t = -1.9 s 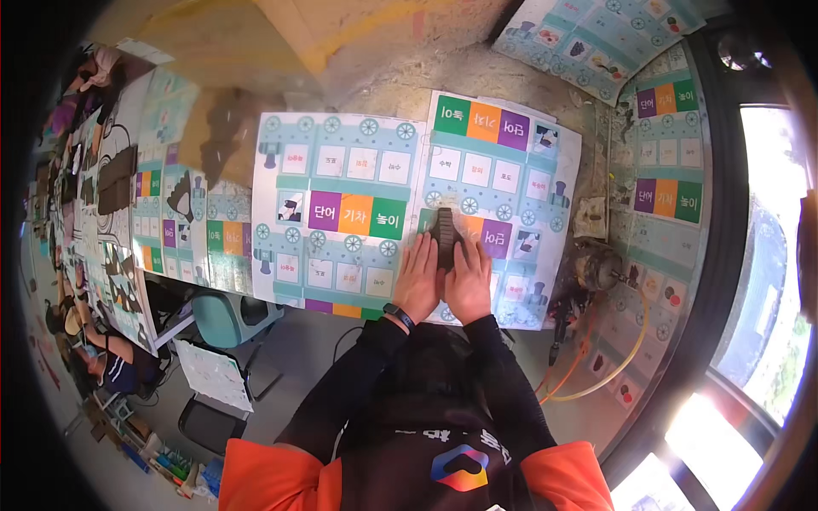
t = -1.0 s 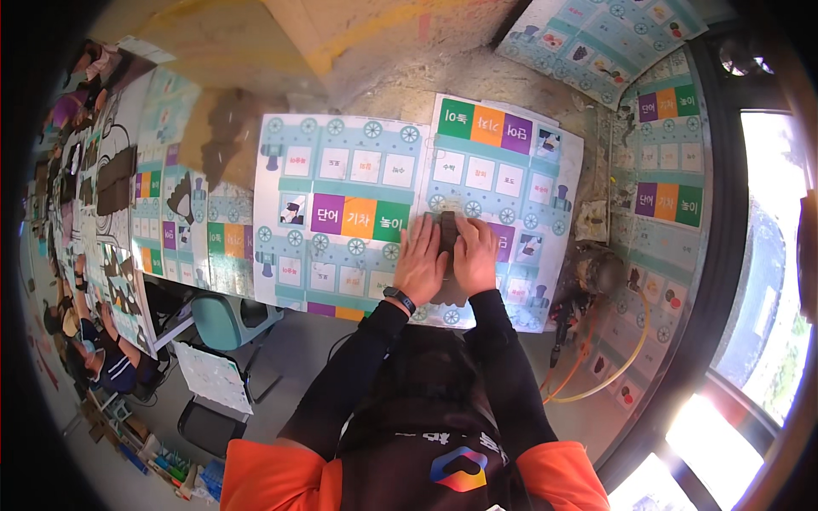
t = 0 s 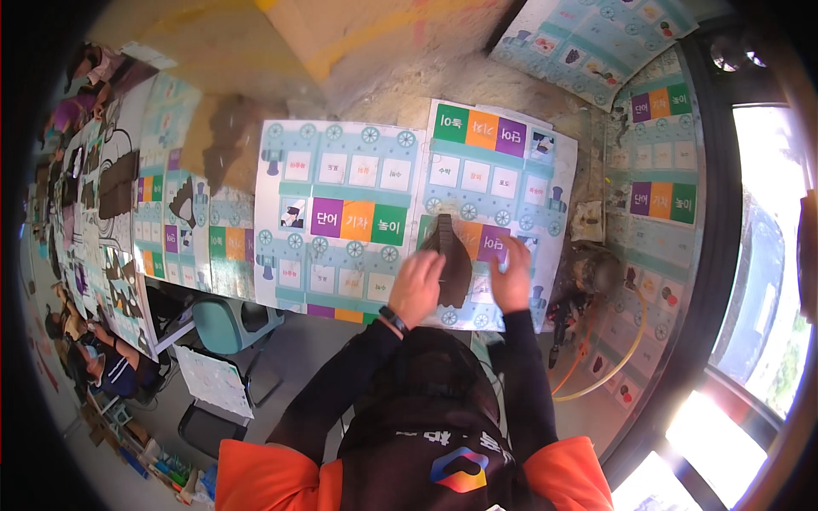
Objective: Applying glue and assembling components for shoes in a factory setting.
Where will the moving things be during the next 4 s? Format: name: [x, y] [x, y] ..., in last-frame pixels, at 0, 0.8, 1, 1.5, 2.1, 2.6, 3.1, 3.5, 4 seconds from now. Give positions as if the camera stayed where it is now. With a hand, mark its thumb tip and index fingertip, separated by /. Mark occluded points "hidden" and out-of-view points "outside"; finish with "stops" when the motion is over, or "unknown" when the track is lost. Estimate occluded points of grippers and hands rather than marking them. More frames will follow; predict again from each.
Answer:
black glue spray gun: [566, 317] [575, 307] [513, 291] [475, 234] [472, 232] [474, 247] [479, 261] [483, 243] [529, 259]
left hand: [433, 278]/[436, 249] [444, 293]/[448, 268] [443, 295]/[447, 269] [448, 295]/[450, 269] [449, 296]/[451, 269] [447, 295]/[449, 269] [445, 295]/[450, 268] [444, 296]/[449, 268] [436, 266]/[421, 241]
right hand: [496, 258]/[504, 238] [563, 318]/[575, 303] [513, 311]/[506, 289] [483, 259]/[481, 250] [477, 255]/[474, 246] [480, 269]/[476, 263] [482, 284]/[480, 277] [484, 266]/[481, 258] [528, 287]/[531, 265]

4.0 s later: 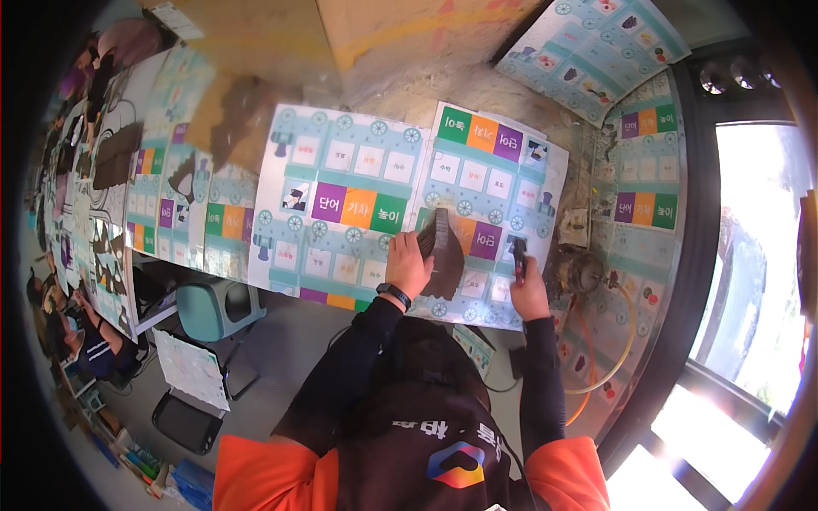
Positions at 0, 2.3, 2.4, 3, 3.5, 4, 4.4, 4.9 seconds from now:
stack of brown shoe pieces: [441, 254] [156, 258] [140, 240] [114, 158] [103, 162] stops
black glue spray gun: [519, 257] hidden hidden [528, 305] stops
stack of brown shoe pieces: [238, 115] [238, 115] [238, 115] [238, 115] [261, 118] [241, 111] [259, 107] [236, 144]
left hand: [430, 259]/[417, 234] [191, 246]/[192, 220] [169, 236]/[174, 212] [121, 154]/[115, 148] [179, 173]/[171, 162] [198, 190]/[193, 185] [230, 126]/[234, 117] [253, 129]/[257, 112]
right hand: [516, 284]/[520, 264] [196, 246]/[201, 220] [179, 233]/[186, 206] [251, 218]/[260, 213] [287, 152]/[312, 136] [257, 129]/[271, 126] [309, 104]/[322, 112] [272, 137]/[284, 126]

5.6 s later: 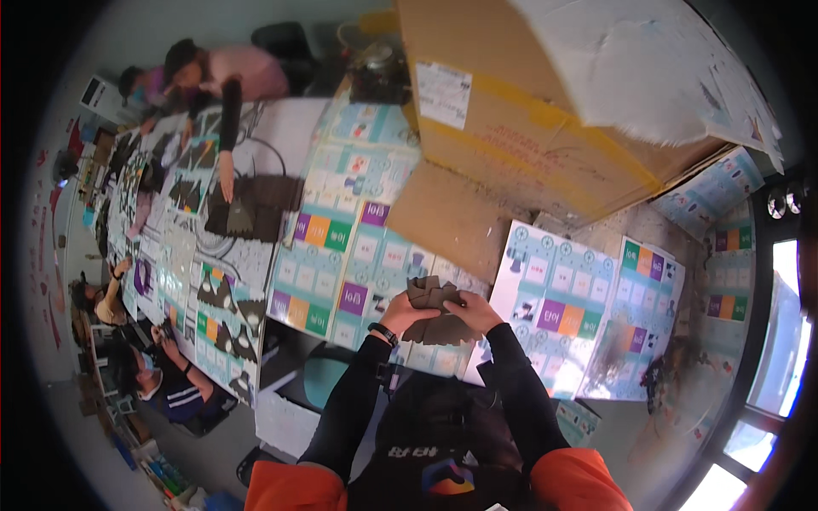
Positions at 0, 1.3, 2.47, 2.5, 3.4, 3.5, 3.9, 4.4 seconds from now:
stack of brown shoe pieces: [437, 310] [432, 331] [585, 424] [588, 426] [570, 493] [581, 491] [617, 408] [621, 378]
left hand: [439, 314]/[436, 294] [440, 330]/[436, 317] [567, 410]/[564, 387] [570, 411]/[566, 389] [542, 464]/[539, 451] [552, 466]/[551, 451] [590, 390]/[580, 382] [600, 364]/[590, 347]
right hand: [444, 307]/[453, 299] [445, 334]/[443, 305] [581, 410]/[579, 393] [589, 410]/[587, 394] [563, 469]/[569, 451] [577, 464]/[579, 445] [597, 401]/[599, 388] [602, 378]/[601, 366]

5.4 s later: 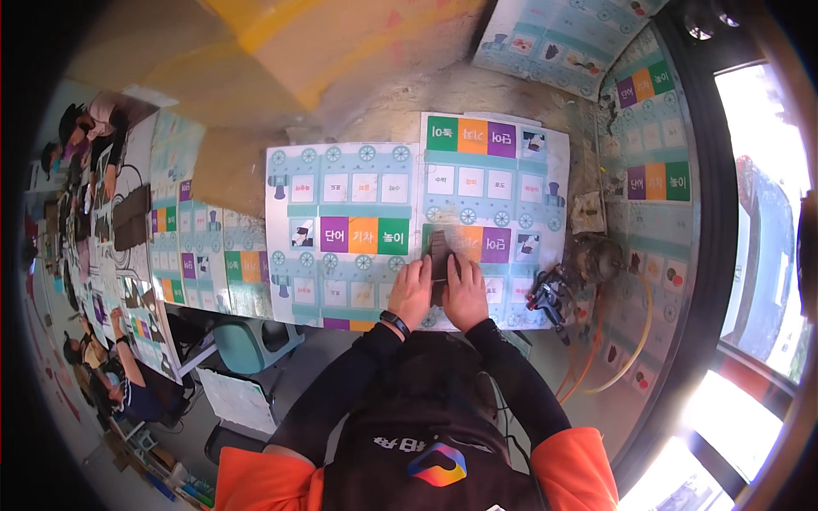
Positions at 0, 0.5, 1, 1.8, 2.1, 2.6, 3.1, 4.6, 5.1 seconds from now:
left hand: [430, 283]/[427, 257] [431, 281]/[428, 253] [431, 248]/[430, 244] [429, 243]/[430, 243] [429, 243]/[431, 243] [429, 242]/[430, 243] [431, 243]/[433, 241] [448, 287]/[447, 266] [451, 286]/[448, 263]
right hand: [449, 287]/[454, 257] [444, 290]/[452, 260] [453, 250]/[452, 244] [448, 241]/[452, 240] [448, 243]/[453, 242] [448, 242]/[453, 241] [452, 244]/[456, 242] [449, 245]/[455, 240] [547, 314]/[561, 287]

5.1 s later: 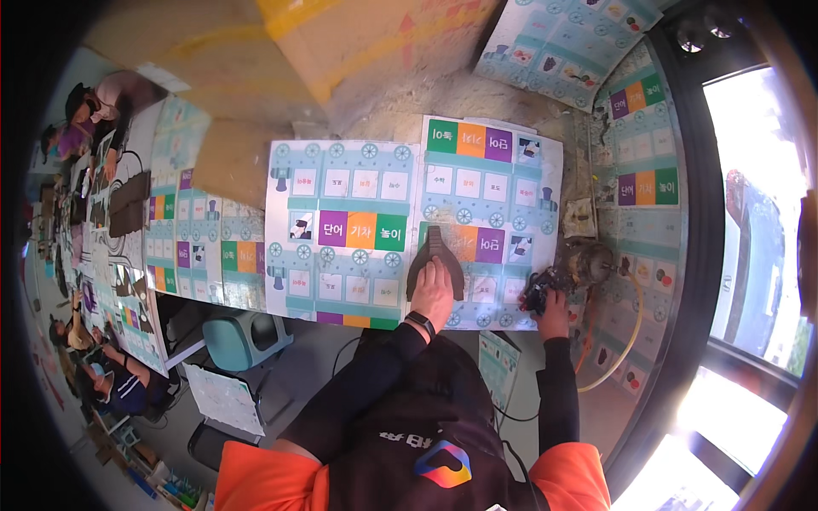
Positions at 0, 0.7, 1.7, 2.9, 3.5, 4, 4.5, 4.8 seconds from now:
black glue spray gun: [541, 291] [462, 252] [462, 255] [536, 291] [532, 306] [532, 306] hidden hidden
stack of brown shoe pieces: [436, 259] [431, 262] [431, 262] [437, 267] [421, 303] [218, 343] [151, 268] [135, 209]
left hand: [443, 285]/[441, 263] [443, 286]/[441, 263] [446, 285]/[442, 262] [430, 269]/[411, 253] [418, 301]/[407, 281] [209, 322]/[211, 323] [180, 377]/[188, 366] [266, 455]/[272, 450]
right hand: [537, 317]/[551, 291] [465, 277]/[463, 268] [466, 280]/[465, 272] [532, 312]/[541, 290] [426, 306]/[429, 270] [260, 325]/[251, 302] [156, 261]/[161, 244] [136, 209]/[141, 188]

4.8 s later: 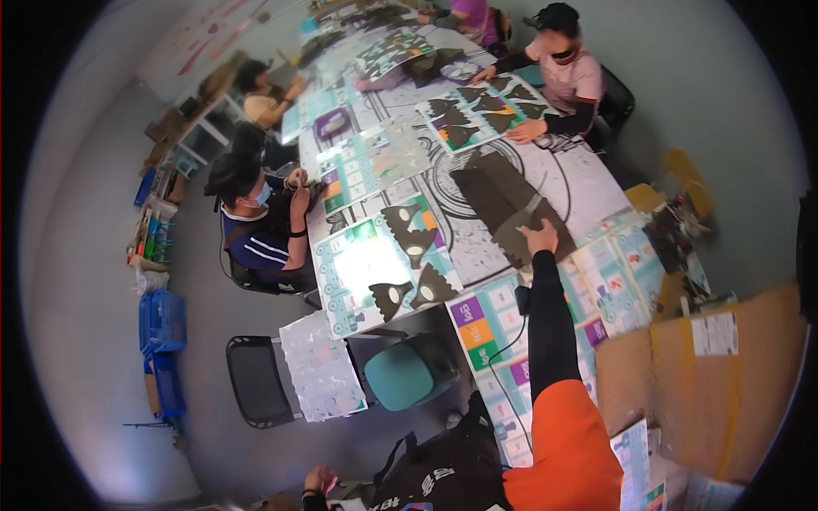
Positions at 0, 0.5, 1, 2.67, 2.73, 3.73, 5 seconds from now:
stack of brown shoe pieces: [525, 231] [512, 209] [525, 210] stops
left hand: [317, 463]/[326, 465] [305, 496]/[314, 497] [324, 465]/[327, 467] [357, 452]/[356, 447] [378, 461]/[379, 455] [373, 453]/[376, 453] [369, 465]/[372, 466]
right hand: [521, 227]/[542, 219] [515, 212]/[530, 209] [504, 311]/[508, 302] [530, 472]/[533, 474] [529, 476]/[530, 479] [510, 510]/outside [506, 478]/[506, 473]

